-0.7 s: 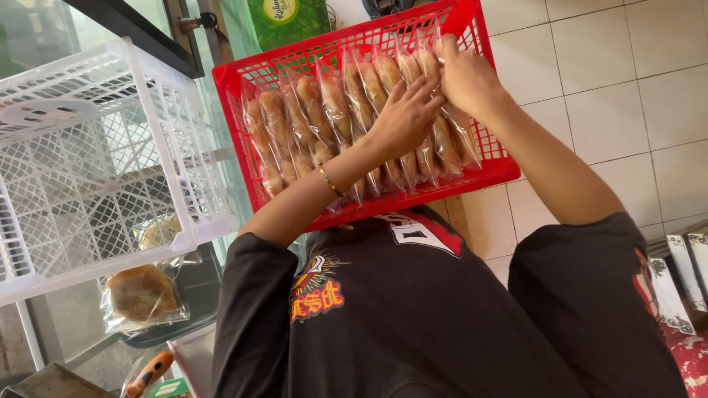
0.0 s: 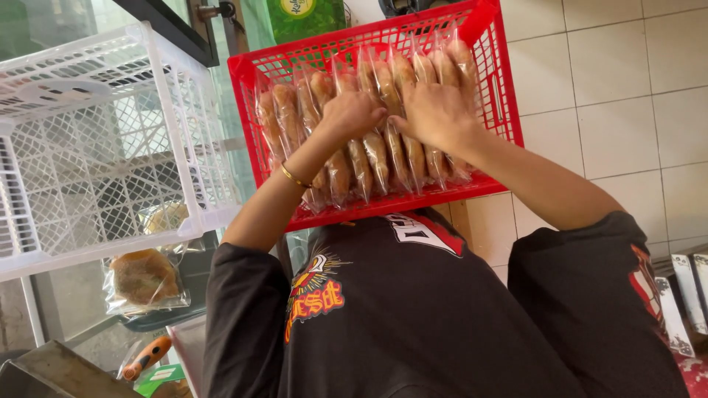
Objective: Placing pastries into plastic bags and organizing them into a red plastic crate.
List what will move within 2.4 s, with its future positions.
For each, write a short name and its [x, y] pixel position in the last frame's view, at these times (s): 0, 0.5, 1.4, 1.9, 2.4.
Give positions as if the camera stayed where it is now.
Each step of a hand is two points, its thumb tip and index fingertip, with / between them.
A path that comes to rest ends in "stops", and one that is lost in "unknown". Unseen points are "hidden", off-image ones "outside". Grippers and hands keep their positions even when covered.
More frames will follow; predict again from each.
left hand: [382, 105]/[362, 117] [385, 101]/[378, 109] [338, 121]/[314, 111] [318, 105]/[317, 101] [328, 109]/[312, 87]
right hand: [392, 119]/[415, 78] [403, 110]/[404, 95] [389, 115]/[400, 88] [391, 110]/[399, 75] [389, 100]/[400, 81]

